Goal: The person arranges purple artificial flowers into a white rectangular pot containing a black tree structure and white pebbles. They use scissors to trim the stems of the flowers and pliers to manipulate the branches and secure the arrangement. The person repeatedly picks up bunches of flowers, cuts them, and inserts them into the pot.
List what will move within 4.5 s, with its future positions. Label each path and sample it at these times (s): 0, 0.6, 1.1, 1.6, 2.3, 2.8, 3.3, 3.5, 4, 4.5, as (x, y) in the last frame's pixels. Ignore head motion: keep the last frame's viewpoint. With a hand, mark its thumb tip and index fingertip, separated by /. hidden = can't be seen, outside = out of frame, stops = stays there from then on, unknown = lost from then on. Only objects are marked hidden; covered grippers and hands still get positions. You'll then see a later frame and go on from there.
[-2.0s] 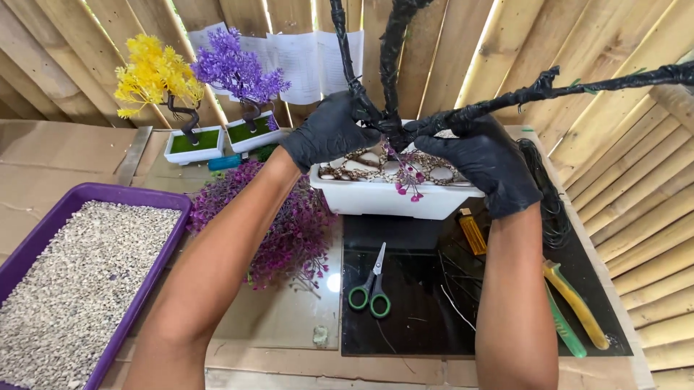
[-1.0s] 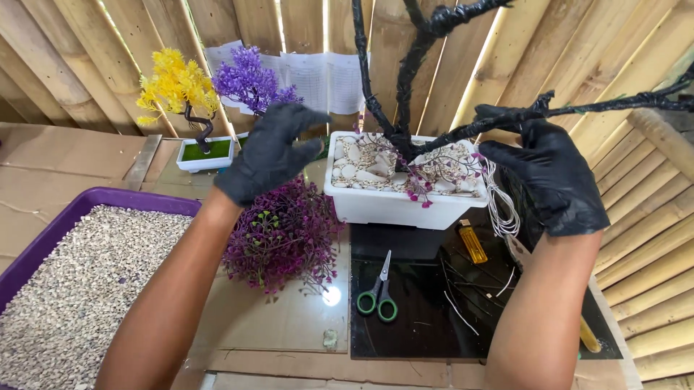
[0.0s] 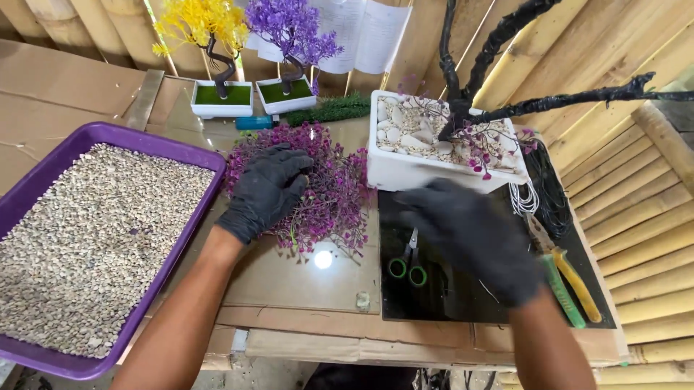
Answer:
purple flower sprig: hidden hidden hidden hidden (377, 160) (394, 141) (369, 163) (340, 176) (348, 170) (362, 168)
left hand: (307, 176)/(313, 157) (305, 207)/(311, 160) (308, 205)/(311, 163) (308, 207)/(306, 172) (317, 202)/(307, 161) (308, 184)/(306, 161) (318, 190)/(310, 188) (319, 186)/(320, 182) (285, 178)/(275, 177) (336, 205)/(336, 177)
right hand: (401, 217)/(393, 202) (365, 192)/(357, 178) (367, 196)/(370, 195) (320, 165)/(328, 162) (388, 156)/(391, 160) (414, 133)/(410, 137) (366, 159)/(366, 157) (329, 193)/(331, 167) (349, 179)/(352, 170) (352, 160)/(346, 148)

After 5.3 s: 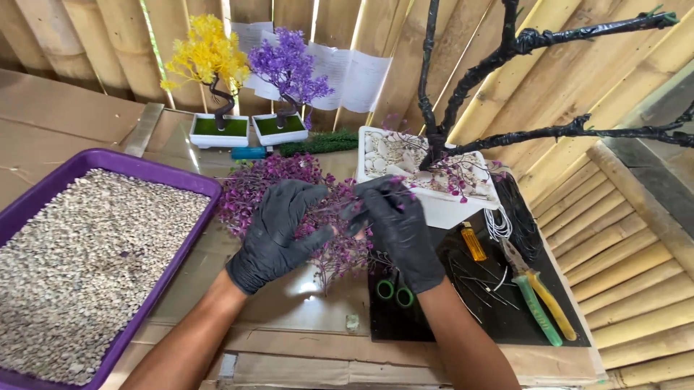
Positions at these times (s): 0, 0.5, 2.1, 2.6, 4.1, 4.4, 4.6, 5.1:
purple flower sprig: (374, 195) (364, 205) (587, 336) (649, 260) (507, 163) (506, 161) (507, 164) (505, 167)
left hand: (330, 229)/(326, 185) (314, 225)/(322, 214) (591, 309)/(595, 303) (627, 221)/(620, 224) (456, 145)/(461, 128) (456, 150)/(458, 126) (459, 169)/(457, 129) (450, 169)/(452, 131)
right hand: (361, 191)/(355, 192) (356, 210)/(359, 183) outside/(685, 324) (563, 320)/(543, 297) (473, 150)/(475, 154) (472, 149)/(474, 153) (472, 149)/(475, 155) (469, 149)/(469, 153)

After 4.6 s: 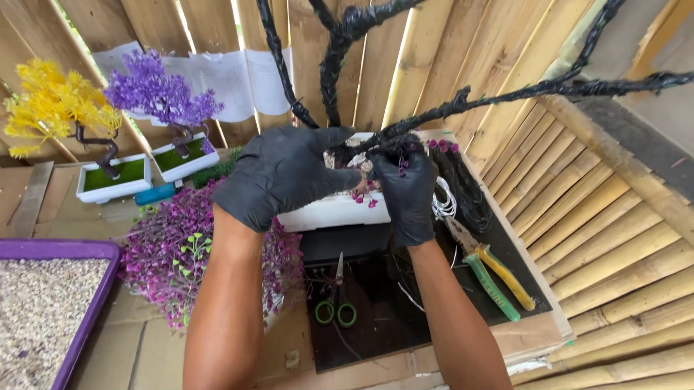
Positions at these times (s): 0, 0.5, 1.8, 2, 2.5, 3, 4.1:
purple flower sprig: (421, 152) (420, 156) (416, 159) (419, 157) (421, 155) (417, 169) (417, 169)
left hand: (356, 180)/(348, 132) (347, 181)/(344, 135) (344, 177)/(342, 139) (339, 175)/(338, 138) (332, 167)/(335, 132) (319, 291)/(344, 247) (216, 301)/(213, 275)
right hand: (378, 146)/(382, 152) (372, 149)/(374, 152) (359, 153)/(364, 154) (366, 154)/(373, 153) (371, 156)/(378, 152) (421, 267)/(417, 251) (275, 332)/(257, 323)

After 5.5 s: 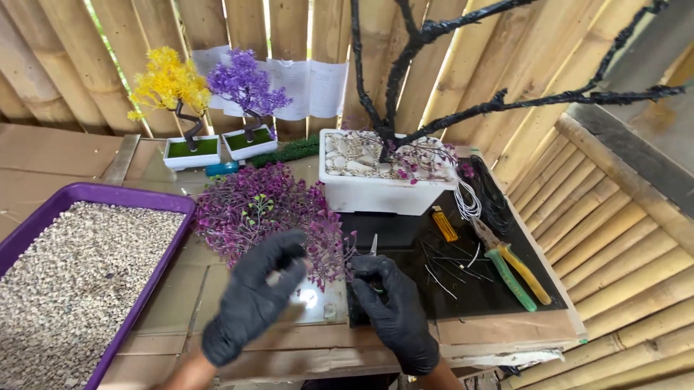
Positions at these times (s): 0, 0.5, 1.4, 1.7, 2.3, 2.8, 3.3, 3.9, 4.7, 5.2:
purple flower sprig: (334, 255) (373, 254) (371, 249) (411, 250) (378, 264) (369, 224) (333, 131) (354, 127) (359, 131) (362, 132)
left hand: (304, 259)/(307, 244) (379, 276)/(376, 276) (372, 250)/(363, 255) (423, 285)/(398, 253) (402, 280)/(361, 265) (402, 230)/(400, 237) (387, 134)/(378, 142) (395, 125)/(386, 130) (395, 129)/(383, 136) (397, 132)/(384, 141)
right hand: (355, 281)/(352, 266) (383, 288)/(397, 256) (404, 277)/(401, 267) (440, 275)/(457, 266) (425, 280)/(429, 270) (422, 237)/(417, 229) (460, 168)/(470, 156) (428, 136)/(434, 128) (415, 138)/(419, 129) (414, 140)/(419, 131)

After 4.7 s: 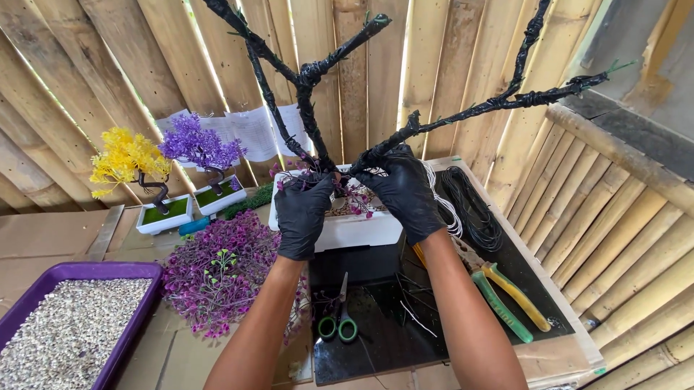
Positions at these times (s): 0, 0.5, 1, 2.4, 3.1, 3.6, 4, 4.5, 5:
purple flower sprig: (301, 177) (302, 178) (303, 179) (314, 180) (315, 180) (317, 179) (309, 183) (306, 195) (306, 195)
left hand: (338, 167)/(329, 176) (341, 171)/(333, 181) (331, 183)/(312, 190) (348, 173)/(338, 175) (348, 176)/(330, 178) (348, 175)/(338, 176) (342, 179)/(330, 179) (284, 193)/(283, 193) (292, 225)/(279, 196)
right hand: (355, 174)/(358, 164) (355, 177)/(360, 167) (357, 176)/(361, 167) (356, 177)/(361, 167) (356, 177)/(361, 168) (355, 178)/(361, 167) (364, 174)/(367, 162) (389, 175)/(390, 158) (352, 239)/(363, 200)

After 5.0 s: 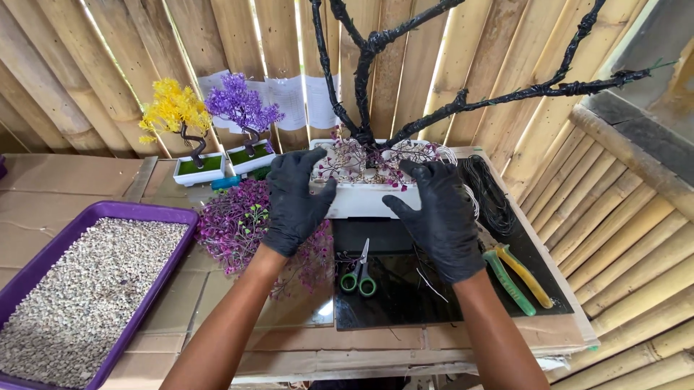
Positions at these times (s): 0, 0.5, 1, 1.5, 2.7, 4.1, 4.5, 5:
purple flower sprig: hidden hidden hidden (271, 245) (299, 239) (317, 259) (322, 228) (321, 226)
left hand: (332, 181)/(324, 152) (281, 211)/(289, 193) (276, 257)/(274, 239) (252, 244)/(257, 233) (261, 253)/(257, 236) (337, 244)/(334, 215) (355, 243)/(344, 225) (352, 257)/(352, 225)
right hand: (389, 198)/(404, 163) (383, 227)/(388, 220) (313, 263)/(311, 251) (287, 253)/(285, 232) (335, 221)/(332, 225) (361, 234)/(360, 237) (369, 226)/(363, 230) (368, 227)/(365, 223)

